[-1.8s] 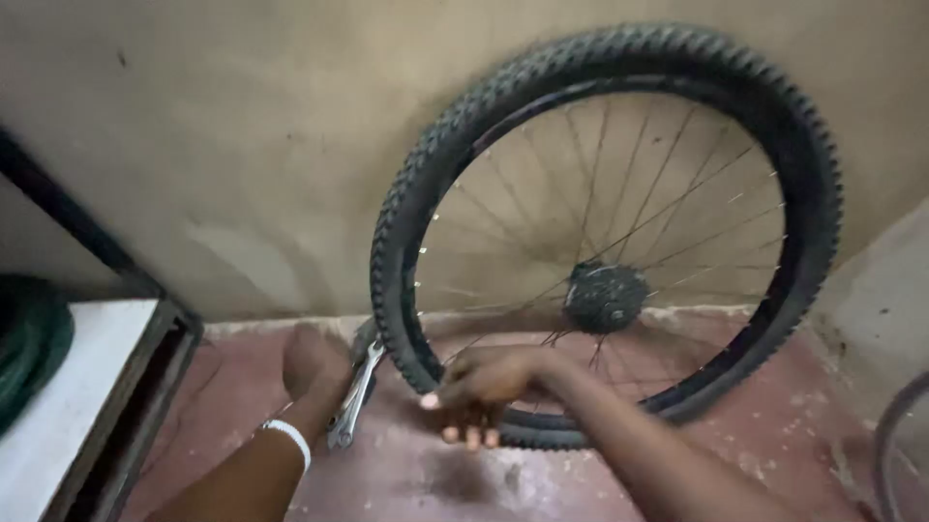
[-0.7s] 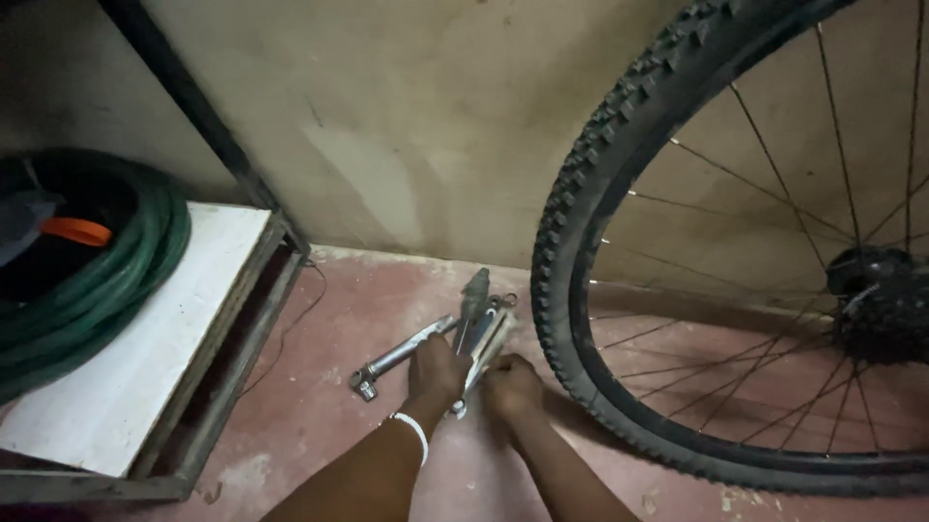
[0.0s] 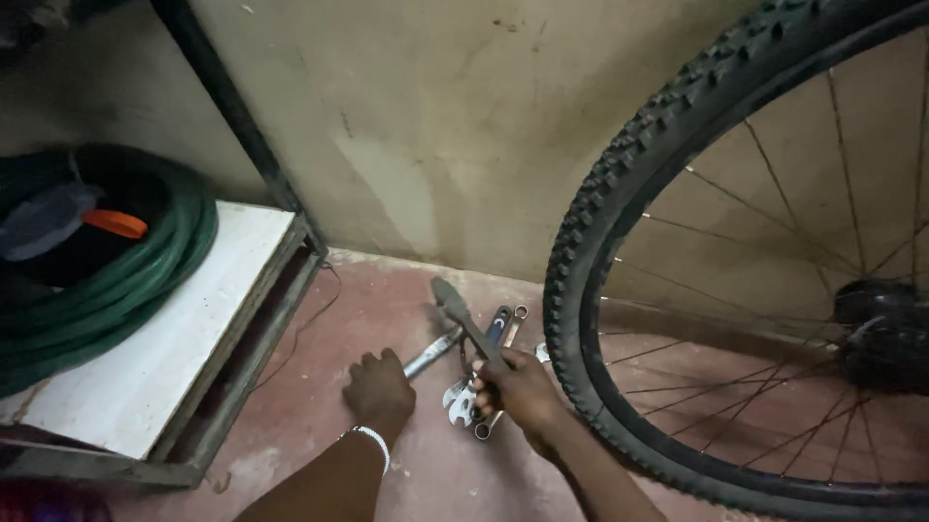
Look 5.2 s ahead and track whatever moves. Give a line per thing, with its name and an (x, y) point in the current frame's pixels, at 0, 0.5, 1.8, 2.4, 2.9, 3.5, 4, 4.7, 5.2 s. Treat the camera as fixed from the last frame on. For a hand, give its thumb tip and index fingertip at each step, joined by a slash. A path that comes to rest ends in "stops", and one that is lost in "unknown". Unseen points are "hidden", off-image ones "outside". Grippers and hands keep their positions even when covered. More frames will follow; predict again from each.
chain whip with wrapped handle: (479, 339) outside outside outside outside outside outside outside outside
socket wrench with tubular metal handle: (421, 362) (504, 404) outside outside outside outside outside outside outside
left hand: (399, 387)/(388, 362) (505, 350)/(500, 339) outside outside outside outside/(904, 371) outside outside outside
right hand: (478, 368)/(473, 366) (832, 392)/(855, 412) outside outside outside outside outside outside outside

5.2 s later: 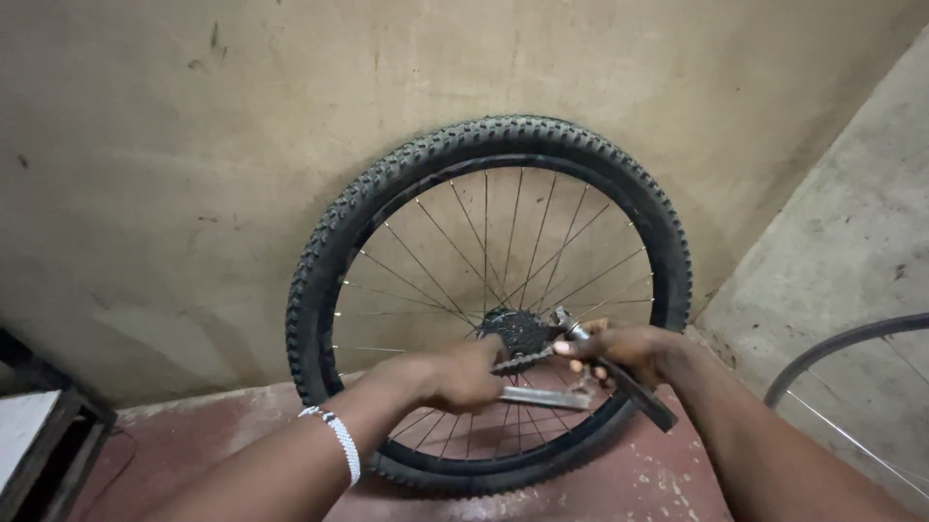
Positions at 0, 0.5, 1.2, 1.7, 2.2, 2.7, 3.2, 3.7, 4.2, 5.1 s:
chain whip with wrapped handle: (505, 393) (506, 359) (485, 332) (495, 342) (517, 346) (521, 344) (519, 343) (507, 328) (472, 326) (473, 349)
socket wrench with tubular metal handle: (618, 373) (626, 398) (613, 363) (605, 346) (625, 360) (615, 374) (595, 365) (597, 345) (591, 344) (593, 354)
left hand: (509, 393)/(504, 372) (503, 368)/(498, 374) (481, 347)/(477, 350) (490, 348)/(489, 351) (519, 353)/(532, 328) (551, 327)/(545, 310) (533, 292)/(512, 286) (539, 308)/(523, 285) (475, 297)/(464, 291) (453, 320)/(443, 309)
right hand: (554, 353)/(566, 353) (585, 365)/(572, 372) (555, 339)/(562, 334) (553, 338)/(562, 319) (578, 345)/(585, 333) (555, 351)/(571, 342) (542, 363)/(548, 344) (542, 339)/(549, 322) (533, 337)/(545, 318) (539, 331)/(546, 313)

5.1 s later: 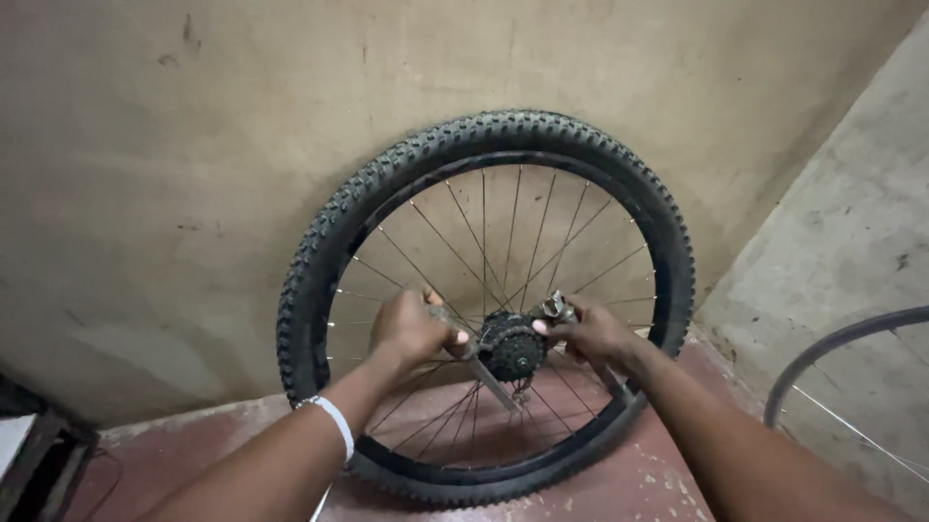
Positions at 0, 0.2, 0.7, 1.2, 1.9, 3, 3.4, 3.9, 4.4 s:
chain whip with wrapped handle: (472, 355) (470, 349) (473, 335) (515, 311) (507, 322) (542, 308) (546, 314) stops
socket wrench with tubular metal handle: (595, 355) (592, 355) (591, 360) (599, 369) (577, 334) (598, 334) (605, 341) (613, 331) (614, 335)
left hand: (450, 327)/(439, 316) (454, 318)/(441, 326) (454, 293)/(449, 301) (524, 260)/(501, 264) (506, 242)/(477, 277) (533, 293)/(526, 247) (527, 312)/(532, 250) (523, 346)/(502, 331) (503, 344)/(497, 331)
right hand: (539, 334)/(545, 314) (536, 332)/(546, 314) (537, 329)/(547, 317) (546, 346)/(551, 332) (507, 318)/(508, 297) (544, 314)/(552, 286) (541, 310)/(558, 288) (538, 301)/(555, 275) (547, 288)/(549, 267)

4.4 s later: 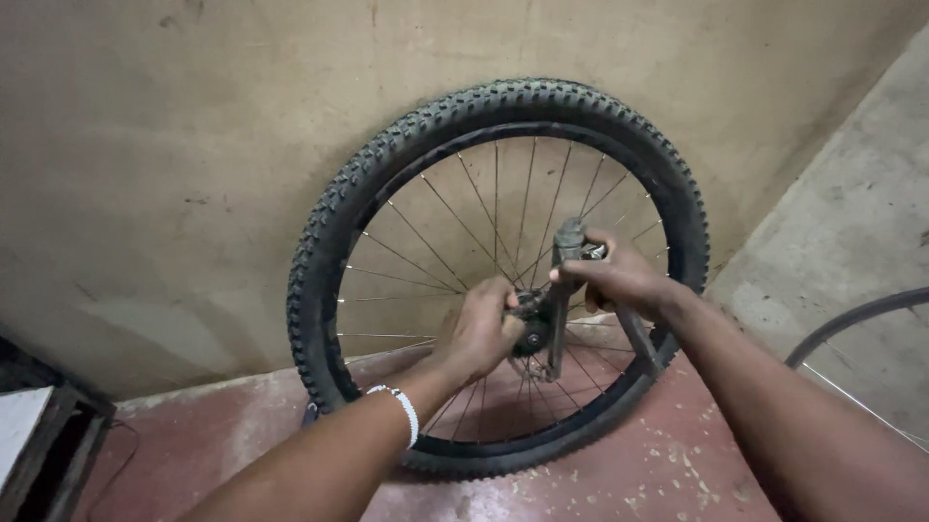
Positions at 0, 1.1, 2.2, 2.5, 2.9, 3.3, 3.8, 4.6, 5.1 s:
bicycle wheel with knobby tire: (502, 286) (502, 286) (502, 286) (502, 286) (502, 286) (497, 291) (461, 348) (424, 478) (427, 490)
chain whip with wrapped handle: (562, 294) (563, 298) (566, 317) (567, 316) (573, 305) (570, 308) (534, 339) (503, 410) (505, 413)
socket wrench with tubular metal handle: (629, 315) (637, 318) (616, 357) (618, 357) (587, 409) (543, 429) (543, 457) outside outside
left hand: (515, 323)/(509, 310) (503, 323)/(503, 308) (507, 335)/(509, 312) (591, 283)/(610, 270) (576, 286)/(609, 256) (566, 294)/(587, 265) (536, 339)/(537, 296) (472, 414)/(460, 399) (494, 433)/(470, 386)
right hand: (561, 267)/(563, 245) (566, 276)/(570, 262) (567, 293)/(583, 276) (580, 306)/(581, 302) (571, 340)/(574, 354) (575, 361)/(566, 379) (567, 372)/(563, 383) (561, 439)/(552, 477) (554, 444)/(539, 471)

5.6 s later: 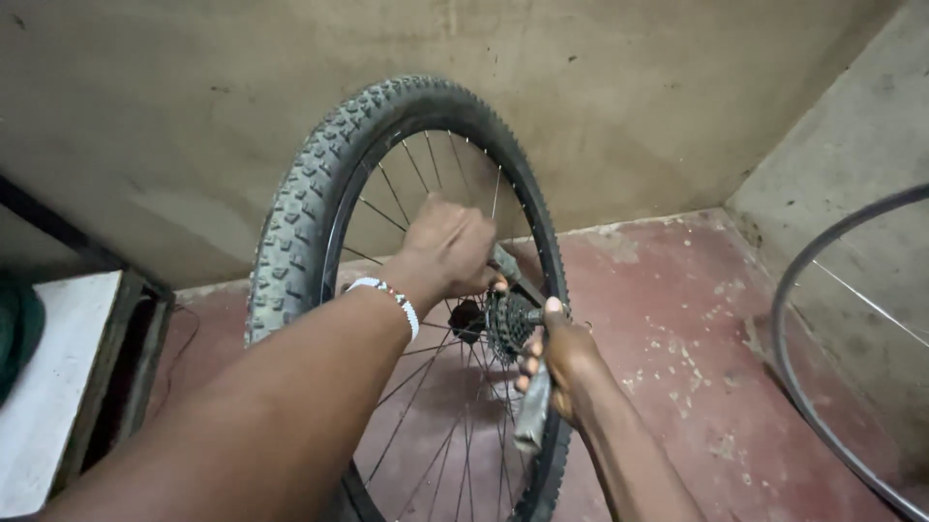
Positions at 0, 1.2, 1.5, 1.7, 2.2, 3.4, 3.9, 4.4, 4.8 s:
socket wrench with tubular metal handle: (540, 384) (556, 388) (570, 388) (561, 391) (554, 389) (557, 392) (539, 395) stops
left hand: (496, 279)/(472, 255) (504, 279)/(473, 266) (508, 285)/(475, 257) (502, 278)/(479, 253) (504, 278)/(477, 263) (485, 263)/(480, 249) (492, 279)/(483, 246) (495, 279)/(480, 255) (497, 273)/(479, 257)
right hand: (551, 308)/(539, 339) (555, 310)/(544, 337) (574, 303)/(551, 320) (555, 314)/(549, 311) (546, 319)/(548, 325) (525, 320)/(547, 329) (534, 315)/(543, 336) (536, 331)/(547, 329) (535, 311)/(548, 335)

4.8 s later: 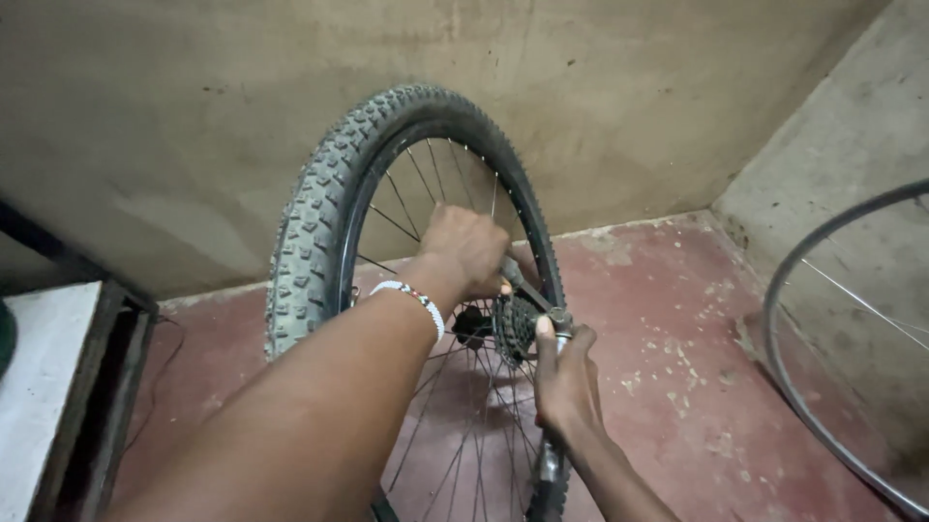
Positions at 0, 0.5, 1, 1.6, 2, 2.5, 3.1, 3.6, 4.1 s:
socket wrench with tubular metal handle: (555, 399) (556, 401) (553, 390) (557, 384) (567, 386) (571, 383) (571, 381) (567, 376) (577, 386)
right hand: (545, 318)/(557, 342) (573, 324)/(540, 362) (566, 333)/(535, 372) (569, 333)/(542, 354) (575, 329)/(561, 322) (568, 311)/(557, 342) (589, 295)/(542, 348) (588, 299)/(567, 345) (572, 290)/(541, 326)

